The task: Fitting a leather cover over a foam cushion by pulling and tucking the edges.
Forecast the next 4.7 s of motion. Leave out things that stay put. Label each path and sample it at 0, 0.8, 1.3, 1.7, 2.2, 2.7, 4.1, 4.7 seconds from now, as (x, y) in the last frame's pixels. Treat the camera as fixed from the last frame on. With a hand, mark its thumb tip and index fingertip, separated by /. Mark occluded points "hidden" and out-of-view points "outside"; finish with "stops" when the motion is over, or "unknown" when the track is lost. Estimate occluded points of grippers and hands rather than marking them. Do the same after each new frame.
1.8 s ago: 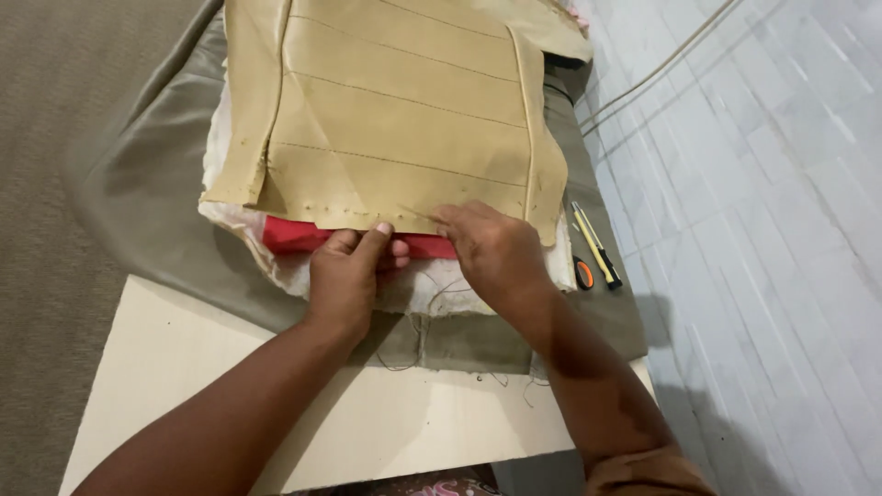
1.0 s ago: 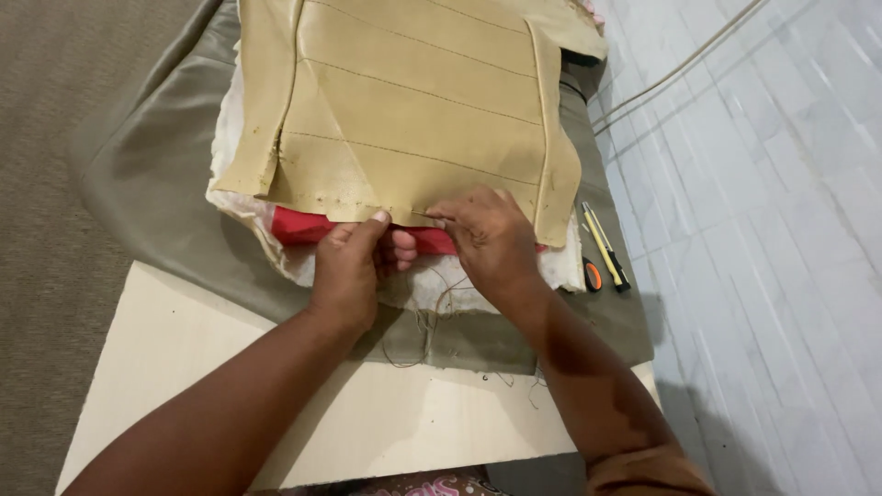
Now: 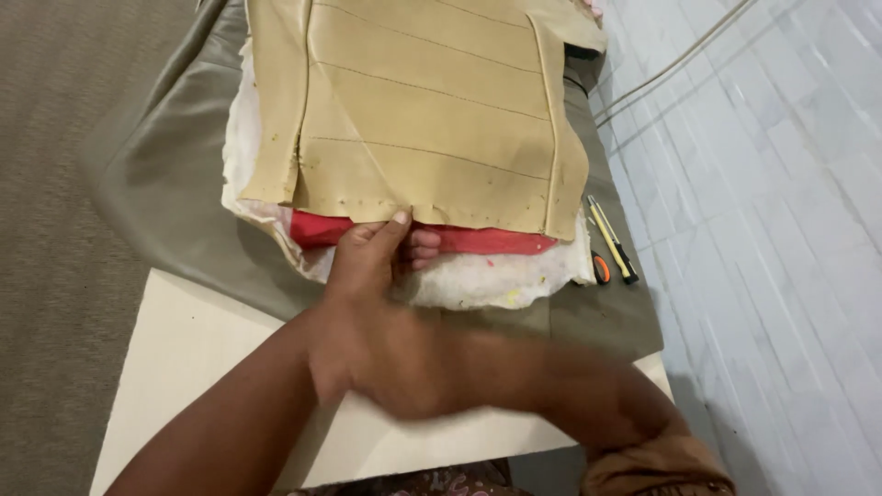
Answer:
thin metal needle: hidden hidden hidden (440, 215) (423, 216) (418, 208) hidden hidden
left hand: (410, 215)/(420, 232) (393, 224)/(407, 237) (391, 226)/(422, 235) (413, 227)/(412, 243) (413, 228)/(415, 245) (383, 213)/(388, 236) (387, 223)/(392, 217) (399, 217)/(403, 218)
right hand: (380, 331)/(377, 322) (408, 233)/(407, 233) (456, 384)/(457, 401) (464, 218)/(448, 214) (448, 213)/(438, 221) (431, 211)/(425, 208) (372, 206)/(377, 194) (436, 305)/(445, 303)

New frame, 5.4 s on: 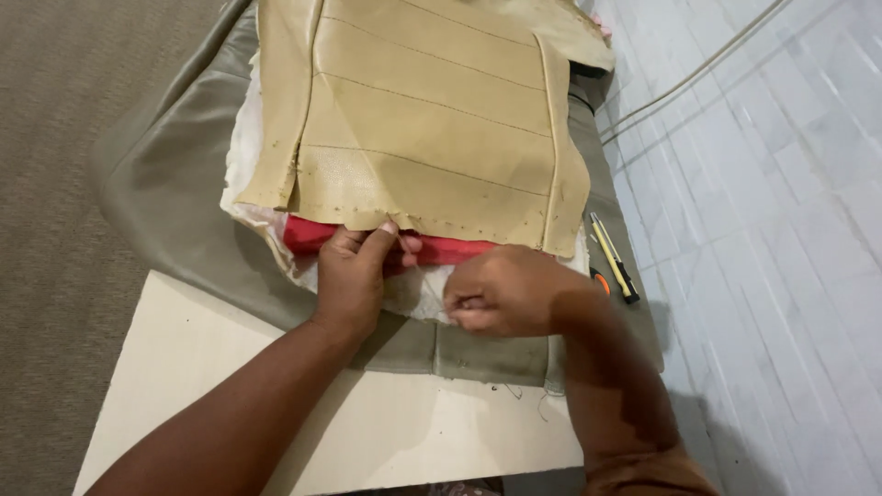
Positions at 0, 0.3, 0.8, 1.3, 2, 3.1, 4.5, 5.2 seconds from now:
thin metal needle: hidden hidden (448, 242) (421, 207) (420, 225) (397, 213) hidden hidden
left hand: (393, 225)/(400, 225) (390, 228)/(398, 229) (403, 230)/(402, 233) (412, 247)/(416, 262) (382, 226)/(376, 236) (365, 215)/(368, 232) (386, 223)/(382, 241) (352, 221)/(373, 221)
right hand: (453, 314)/(459, 310) (490, 350)/(488, 350) (485, 258)/(463, 241) (442, 226)/(427, 211) (452, 229)/(438, 228) (423, 216)/(410, 212) (322, 344)/(324, 340) (371, 246)/(387, 237)

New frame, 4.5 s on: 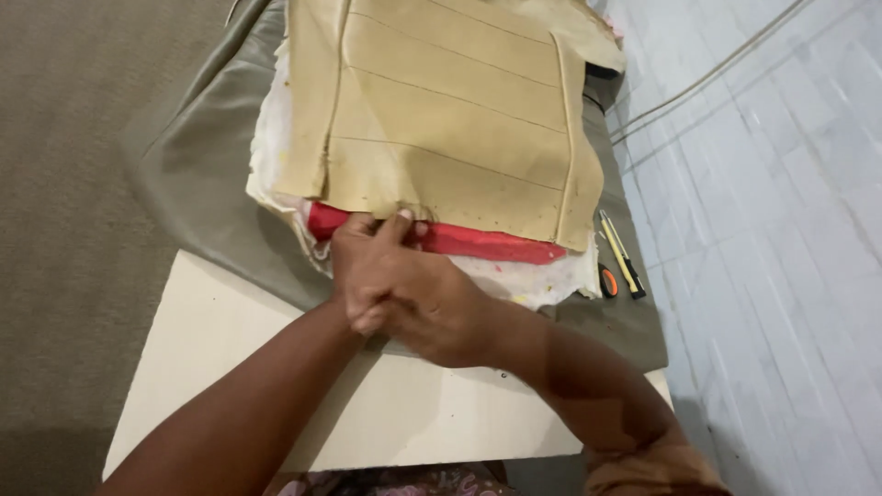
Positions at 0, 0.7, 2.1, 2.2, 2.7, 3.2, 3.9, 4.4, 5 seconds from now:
white foam padding with red fabric: (462, 256) (462, 256) (462, 256) (462, 256) (462, 256) (462, 256) (462, 256) (462, 256) (435, 240)
thin metal needle: hidden hidden hidden hidden (607, 198) (597, 216) hidden hidden hidden
left hand: (404, 214)/(399, 231) (369, 211)/(389, 212) (429, 220)/(433, 243) (435, 221)/(438, 243) (414, 216)/(424, 238) (412, 217)/(422, 238) (411, 212)/(421, 237) (424, 223)/(428, 252) (450, 315)/(452, 284)
right hand: (350, 322)/(351, 319) (393, 233)/(407, 226) (541, 252)/(550, 250) (545, 252)/(548, 247) (622, 217)/(613, 209) (598, 230)/(601, 237) (600, 219)/(602, 223) (473, 249)/(488, 210) (481, 246)/(486, 226)

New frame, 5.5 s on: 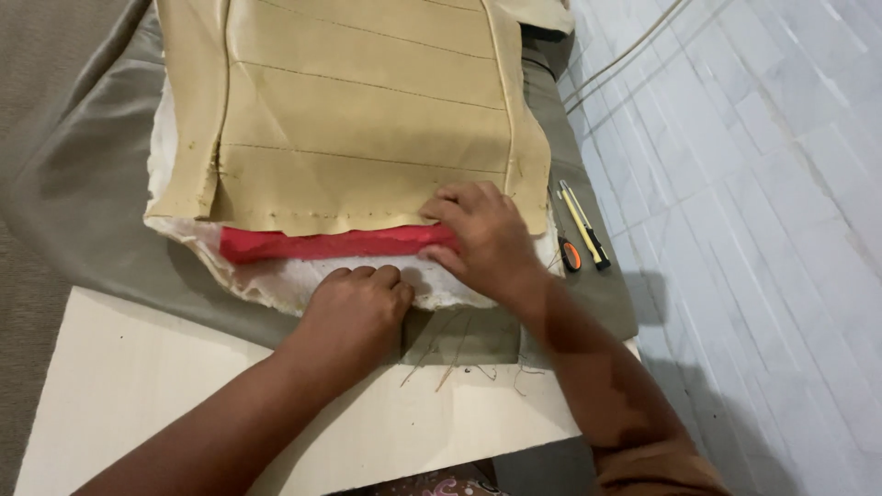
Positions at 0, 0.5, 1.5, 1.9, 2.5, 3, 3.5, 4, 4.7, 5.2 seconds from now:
white foam padding with red fabric: (367, 256) (403, 263) (396, 240) (396, 223) (400, 217) (409, 217) (262, 260) (303, 259) (308, 254) (308, 252)
left hand: (400, 308)/(398, 305) (383, 231)/(389, 213) (388, 239)/(370, 221) (379, 235)/(378, 227) (365, 219)/(372, 218) (390, 228)/(384, 221) (412, 252)/(410, 247) (450, 271)/(438, 246) (477, 232)/(442, 223) (478, 233)/(441, 221)
right hand: (416, 245)/(427, 210) (437, 211)/(447, 210) (423, 227)/(424, 229) (423, 222)/(422, 217) (406, 239)/(412, 233) (408, 240)/(410, 227) (437, 218)/(454, 219) (496, 253)/(492, 220) (530, 257)/(530, 237) (546, 265)/(547, 257)

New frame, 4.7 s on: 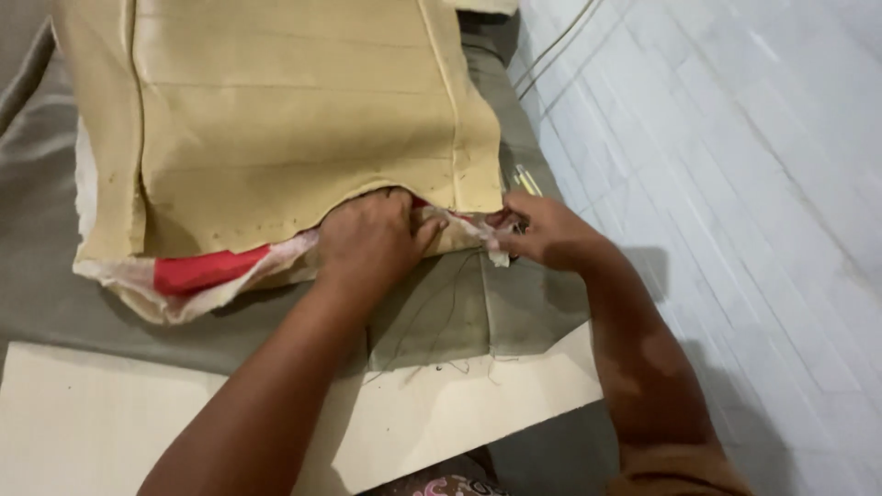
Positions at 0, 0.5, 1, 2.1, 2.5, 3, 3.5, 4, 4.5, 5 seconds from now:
tan leather seat cover: (292, 85) (294, 86) (290, 84) (302, 81) (297, 88) (299, 96) (300, 93) (301, 94) (300, 91) (306, 97)
white foam padding with red fabric: (262, 265) (262, 262) (259, 261) (263, 256) (255, 266) (304, 248) (314, 243) (314, 251) (320, 253) (323, 253)
left hand: (436, 223)/(400, 217) (437, 225)/(399, 216) (435, 221)/(398, 212) (418, 219)/(398, 215) (409, 248)/(405, 230) (266, 276)/(259, 269) (253, 252)/(240, 269) (261, 254)/(247, 255) (255, 257)/(254, 251) (260, 257)/(258, 251)
right hand: (492, 243)/(492, 223) (512, 248)/(511, 240) (527, 256)/(531, 223) (434, 219)/(427, 204) (430, 219)/(419, 203) (422, 225)/(408, 209) (412, 254)/(414, 217) (413, 262)/(422, 235) stops

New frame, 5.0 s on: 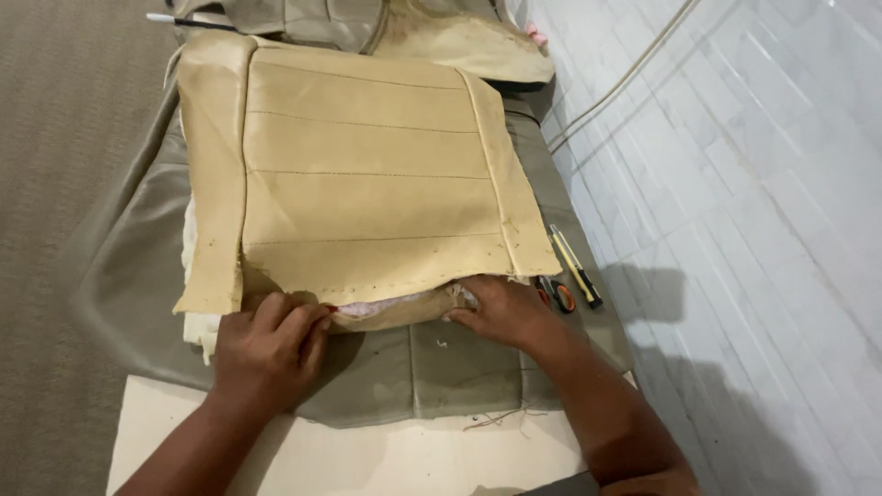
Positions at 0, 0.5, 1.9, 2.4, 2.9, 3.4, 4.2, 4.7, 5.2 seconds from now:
tan leather seat cover: (367, 174) (367, 171) (363, 171) (376, 198) (368, 205) (371, 205) (375, 205) (371, 179) (410, 101)
white foam padding with red fabric: (372, 307) (373, 307) (367, 303) (394, 339) (431, 351) (418, 357) (385, 356) (418, 331) (418, 331)
left hand: (324, 315)/(323, 309) (330, 318)/(325, 311) (311, 310)/(319, 305) (348, 354)/(329, 341) (408, 359)/(411, 315) (400, 390)/(385, 367) (396, 407)/(387, 404) (431, 341)/(413, 319) (404, 174)/(413, 86)
right hand: (448, 318)/(455, 290) (452, 315)/(443, 278) (447, 308)/(441, 281) (473, 349)/(465, 319) (568, 340)/(559, 329) (458, 330)/(452, 306) (405, 350)/(395, 309) (451, 258)/(449, 251) (471, 192)/(483, 150)

